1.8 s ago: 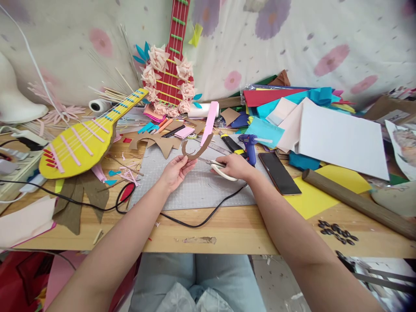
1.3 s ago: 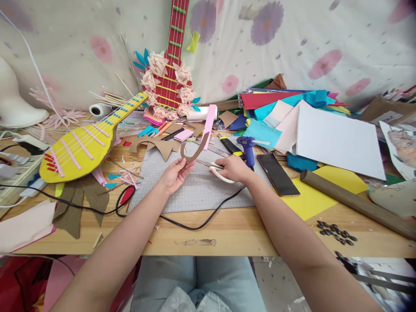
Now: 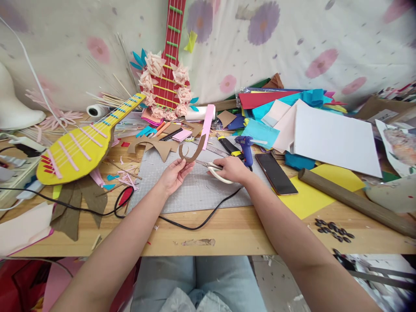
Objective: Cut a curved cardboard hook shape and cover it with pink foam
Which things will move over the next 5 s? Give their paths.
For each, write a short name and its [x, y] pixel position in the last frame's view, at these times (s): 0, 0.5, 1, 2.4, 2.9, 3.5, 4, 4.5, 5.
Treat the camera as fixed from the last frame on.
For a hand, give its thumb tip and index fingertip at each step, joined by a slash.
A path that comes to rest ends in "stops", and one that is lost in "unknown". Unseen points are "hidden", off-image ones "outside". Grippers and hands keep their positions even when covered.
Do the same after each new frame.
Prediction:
curved cardboard hook: [193, 159] [194, 158] [164, 172] [183, 165] [185, 165] [185, 165] [183, 164] [182, 163] [185, 166]
left hand: [185, 161]/[186, 161] [185, 162]/[186, 161] [180, 163]/[182, 157] [191, 161]/[188, 168] [188, 161]/[187, 167] [196, 172]/[196, 169] [190, 167]/[186, 166] [187, 167]/[179, 162] [189, 171]/[175, 167]
right hand: [208, 171]/[217, 172] [210, 170]/[219, 171] [211, 166]/[220, 162] [193, 166]/[197, 162] [195, 163]/[196, 162] [198, 165]/[198, 159] [196, 165]/[199, 164] [194, 167]/[199, 167] [199, 163]/[201, 164]

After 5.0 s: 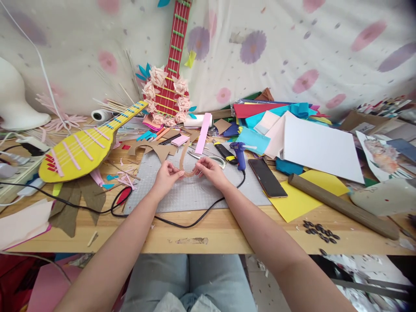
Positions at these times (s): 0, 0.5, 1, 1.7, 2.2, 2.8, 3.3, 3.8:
curved cardboard hook: [182, 168] [181, 176] [179, 180] [184, 190] [174, 173] hidden hidden [172, 169]
left hand: [186, 172]/[173, 168] [184, 168]/[173, 166] [183, 168]/[171, 164] [194, 176]/[188, 165] [176, 162]/[173, 154] [187, 173]/[187, 160] [189, 173]/[184, 158] [159, 158]/[168, 145]
right hand: [195, 164]/[198, 166] [191, 174]/[194, 171] [189, 177]/[192, 176] [194, 163]/[197, 159] [210, 161]/[210, 160] [210, 166]/[210, 160] stops

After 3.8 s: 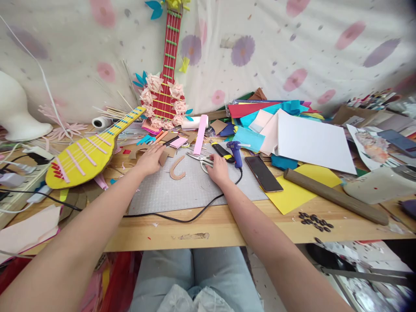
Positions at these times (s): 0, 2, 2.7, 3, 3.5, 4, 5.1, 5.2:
curved cardboard hook: [172, 171] [173, 173] [180, 176] [180, 176] [179, 176] [182, 182] [179, 167] [180, 166]
arch-shaped cardboard offcut: [156, 153] hidden [102, 190] stops
flared cardboard piece with concave edge: hidden [152, 133] [184, 164] [182, 164] [182, 165] [181, 172] [178, 174] [179, 176]
left hand: [159, 160]/[167, 148] [154, 137]/[158, 138] [185, 169]/[186, 165] [183, 173]/[186, 165] [184, 171]/[186, 168] [189, 172]/[186, 175] [181, 168]/[185, 168] [183, 169]/[187, 169]
right hand: [207, 166]/[209, 158] [187, 171]/[185, 172] [186, 183]/[190, 174] [188, 176]/[193, 168] [186, 175]/[191, 167] [194, 160]/[199, 157] [186, 171]/[184, 161] [193, 162]/[194, 151]

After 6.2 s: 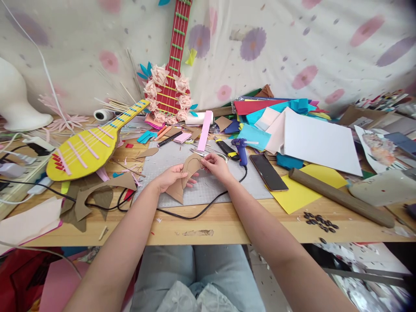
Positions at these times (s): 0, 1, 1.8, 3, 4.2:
curved cardboard hook: [187, 162] [186, 161] [202, 149] [187, 146] [174, 146]
flared cardboard piece with concave edge: [181, 179] [180, 177] [180, 174] [141, 165] [141, 165]
left hand: [191, 174]/[196, 168] [190, 174]/[196, 165] [185, 164]/[189, 163] [183, 151]/[184, 150] [173, 146]/[173, 151]
right hand: [200, 160]/[204, 162] [203, 160]/[204, 160] [216, 152]/[217, 153] [195, 153]/[198, 150] [244, 123]/[244, 129]

